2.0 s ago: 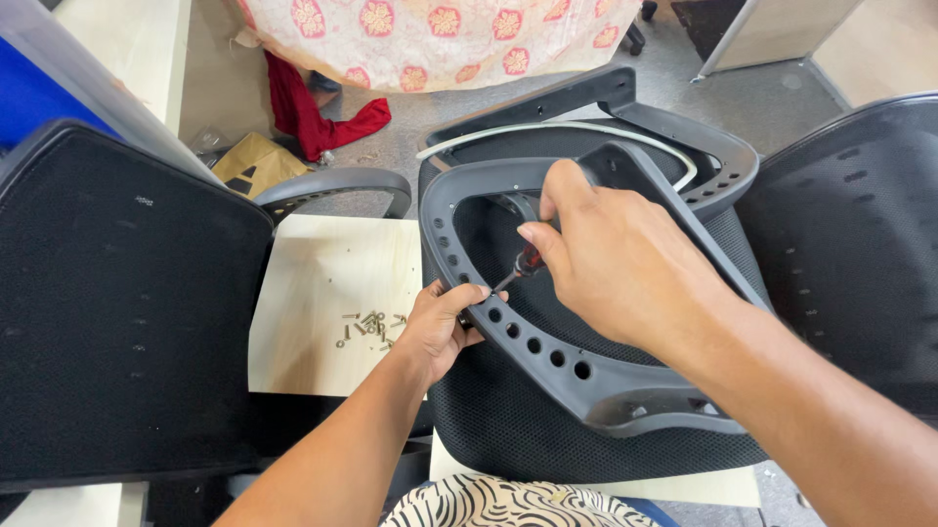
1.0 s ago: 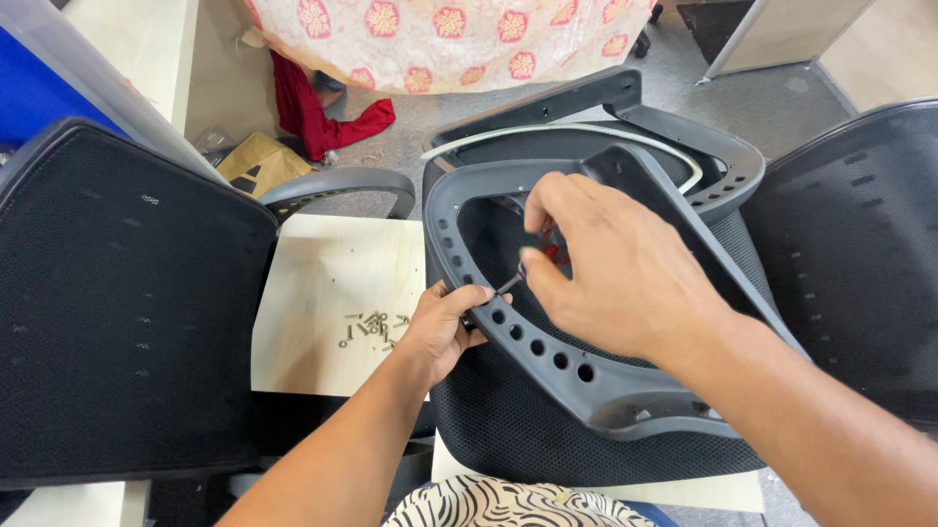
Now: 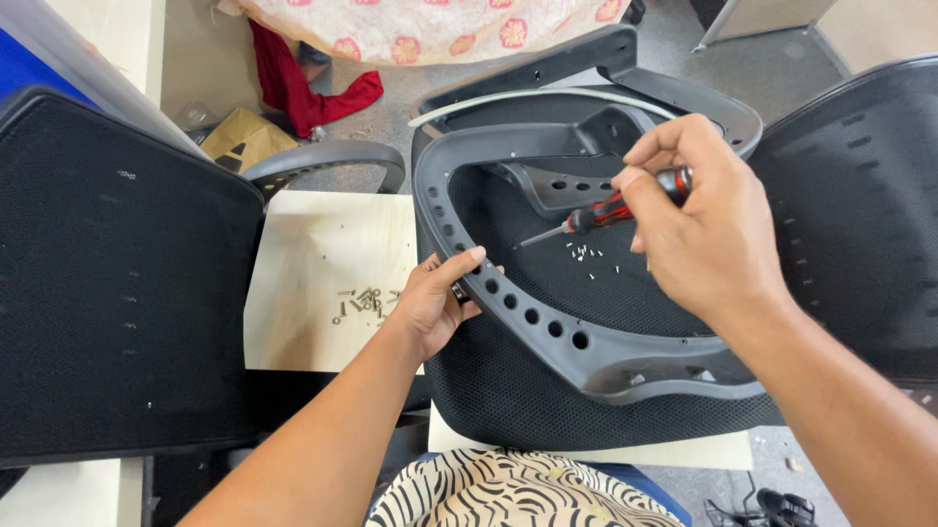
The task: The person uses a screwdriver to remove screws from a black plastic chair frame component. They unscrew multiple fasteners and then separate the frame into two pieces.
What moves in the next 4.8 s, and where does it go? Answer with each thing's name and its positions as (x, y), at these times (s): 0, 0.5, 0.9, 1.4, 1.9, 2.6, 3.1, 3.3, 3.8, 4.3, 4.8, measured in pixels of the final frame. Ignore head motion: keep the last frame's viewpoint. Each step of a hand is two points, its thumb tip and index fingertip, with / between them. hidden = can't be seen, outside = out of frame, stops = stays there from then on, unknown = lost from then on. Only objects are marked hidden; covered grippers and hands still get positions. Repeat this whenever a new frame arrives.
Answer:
red and black screwdriver: (604, 211) (596, 303) (567, 307) hidden hidden (579, 270) stops
small silver screw: hidden hidden hidden (496, 272) (490, 270) (486, 263) stops
left hand: (477, 252)/(472, 258) (468, 242)/(480, 262) (461, 239)/(473, 254) (469, 255)/(477, 267) (473, 260)/(477, 267) (456, 240)/(478, 257) (460, 243)/(476, 258) stops
right hand: (624, 179)/(635, 172) (631, 326)/(618, 278) (606, 331)/(578, 305) (519, 278)/(506, 277) (507, 281)/(495, 285) (497, 269)/(497, 267) (503, 268)/(500, 269) (494, 267)/(480, 271) (484, 262)/(479, 270) stops

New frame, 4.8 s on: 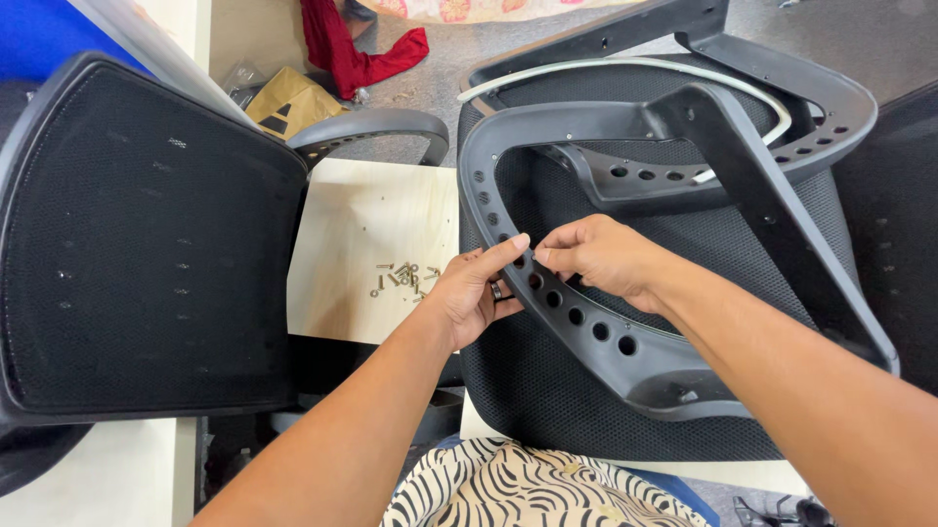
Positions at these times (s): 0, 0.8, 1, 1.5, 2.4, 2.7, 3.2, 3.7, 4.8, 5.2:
black plastic armrest frame with holes: (588, 326) (589, 337) (589, 324) (588, 324) (568, 326) (574, 334) (594, 337) (594, 326) (597, 336) (594, 337)
red and black screwdriver: (690, 307) (690, 307) (690, 307) (690, 307) (853, 342) (862, 329) (730, 219) (584, 106) (541, 36) (529, 47)
small silver screw: (533, 256) (608, 260) (627, 261) (675, 263) hidden hidden hidden hidden hidden hidden
left hand: (519, 240)/(525, 256) (524, 237)/(530, 252) (522, 235)/(529, 246) (522, 236)/(512, 244) (473, 210)/(495, 234) (493, 218)/(486, 215) (489, 182)/(481, 184) (494, 177)/(480, 148) (500, 186)/(479, 156) (496, 189)/(475, 159)
right hand: (541, 258)/(538, 271) (540, 253)/(559, 264) (560, 259)/(571, 262) (683, 269)/(684, 259) (742, 284)/(743, 264) (727, 270)/(735, 244) (642, 175)/(669, 130) (572, 122)/(596, 81) (532, 50)/(546, 20) (538, 78)/(548, 49)

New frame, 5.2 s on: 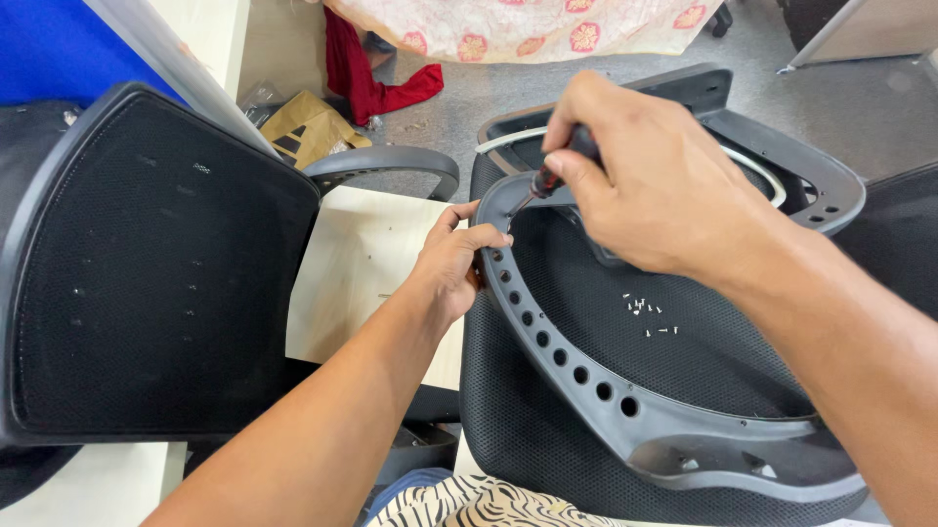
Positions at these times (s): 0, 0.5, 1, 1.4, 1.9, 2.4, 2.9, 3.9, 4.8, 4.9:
red and black screwdriver: (555, 171) (533, 179) (548, 178) (559, 171) (560, 178) (556, 173) (566, 178) (585, 181) (555, 188) (567, 180)
left hand: (505, 239)/(487, 208) (502, 243)/(484, 210) (502, 246)/(486, 216) (503, 244)/(487, 217) (506, 247)/(490, 219) (509, 248)/(491, 220) (507, 249)/(489, 221) (505, 251)/(487, 223) (511, 250)/(505, 227) (511, 249)/(504, 230)
right hand: (555, 161)/(564, 136) (522, 178)/(519, 137) (542, 179)/(546, 138) (552, 152)/(565, 129) (552, 183)/(560, 143) (544, 173)/(551, 140) (556, 182)/(573, 134) (589, 184)/(590, 158) (554, 164)/(574, 143) (560, 180)/(573, 150)

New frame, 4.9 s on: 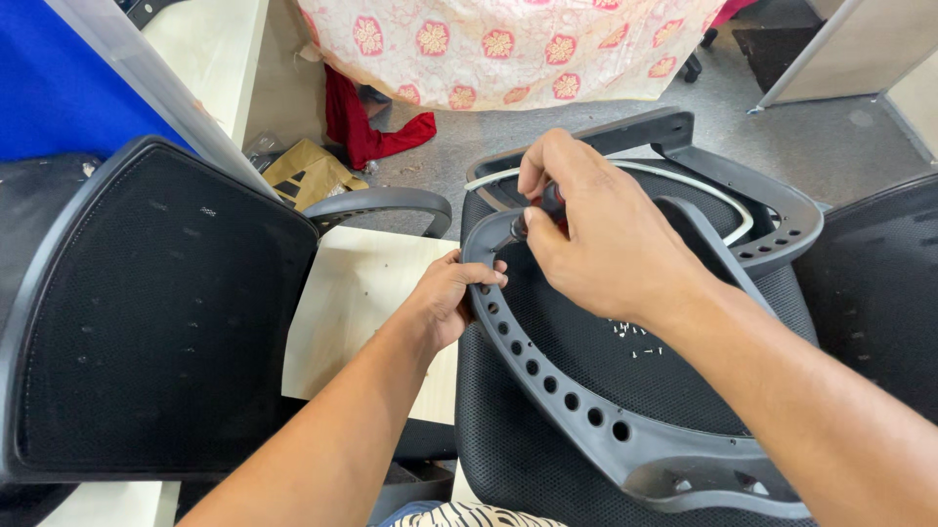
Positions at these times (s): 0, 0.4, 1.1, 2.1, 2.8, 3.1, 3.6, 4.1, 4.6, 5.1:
black plastic armrest frame with holes: (579, 408) (580, 410) (586, 410) (585, 411) (582, 412) (584, 410) (581, 408) (567, 403) (552, 391) (557, 394)
red and black screwdriver: (539, 211) (536, 217) (558, 206) (551, 213) (534, 212) (555, 215) (613, 287) (580, 328) hidden hidden
left hand: (498, 275)/(491, 258) (495, 272)/(494, 263) (501, 273)/(494, 268) (500, 274)/(499, 272) (499, 273)/(494, 269) (501, 274)/(494, 271) (485, 254)/(491, 264) (466, 227)/(478, 252) (460, 226)/(471, 245) (467, 231)/(471, 245)
right hand: (531, 211)/(541, 186) (527, 218)/(531, 184) (539, 209)/(567, 181) (527, 198)/(561, 155) (530, 212)/(537, 181) (559, 182)/(582, 158) (633, 282)/(642, 270) (576, 332)/(577, 315) (491, 249)/(471, 243) (488, 251)/(484, 252)

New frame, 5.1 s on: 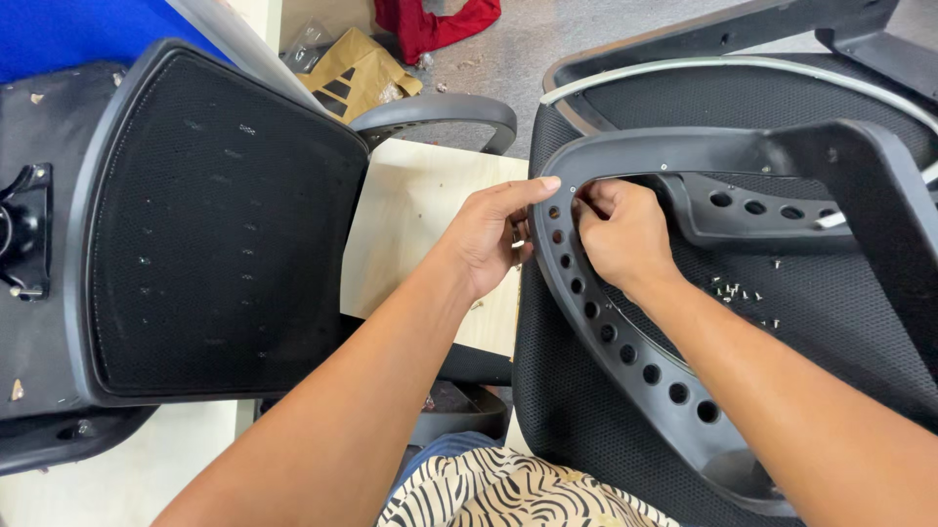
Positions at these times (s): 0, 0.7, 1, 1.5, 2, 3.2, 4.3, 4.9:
black plastic armrest frame with holes: (664, 386) (669, 383) (669, 382) (674, 384) (677, 388) (680, 382) (682, 395) (679, 394)
red and black screwdriver: hidden hidden (745, 312) (745, 312) (745, 312) (745, 312) (827, 337) (932, 250)
small silver screw: (573, 190) (578, 188) (581, 187) (577, 187) (579, 188) (742, 250) hidden hidden
left hand: (553, 180)/(552, 195) (553, 186)/(553, 164) (555, 181)/(551, 163) (559, 183)/(552, 168) (563, 185)/(558, 168) (559, 182)/(555, 173) (570, 227)/(542, 200) (631, 204)/(619, 148)
right hand: (574, 202)/(566, 202) (574, 198)/(577, 200) (586, 197)/(593, 187) (587, 198)/(590, 185) (587, 189)/(596, 192) (752, 255)/(753, 252) (853, 369)/(874, 336) outside

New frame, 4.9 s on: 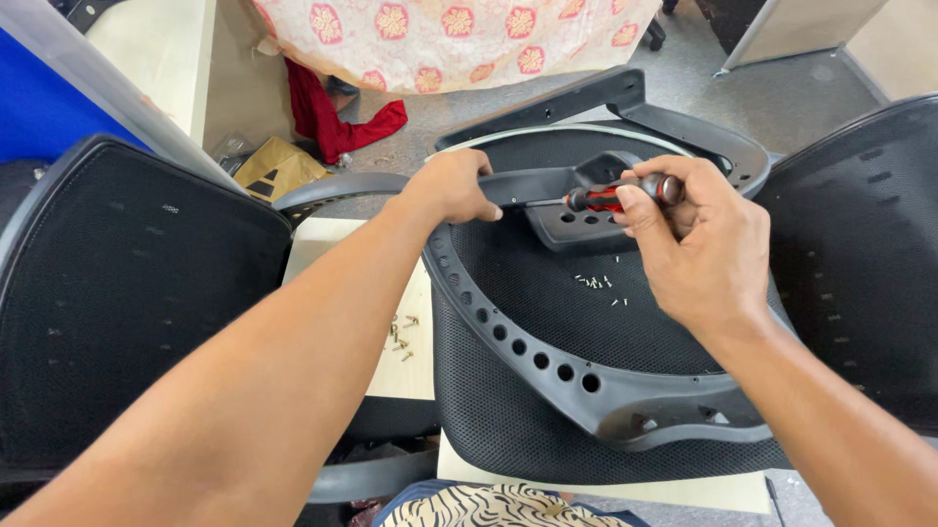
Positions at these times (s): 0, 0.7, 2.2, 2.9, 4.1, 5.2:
red and black screwdriver: (604, 198) (579, 179) (566, 173) (558, 152) (565, 172) (549, 171)
right hand: (629, 191)/(638, 175) (592, 180)/(609, 155) (576, 183)/(579, 158) (556, 158)/(561, 126) (550, 182)/(561, 160) (563, 160)/(581, 133)

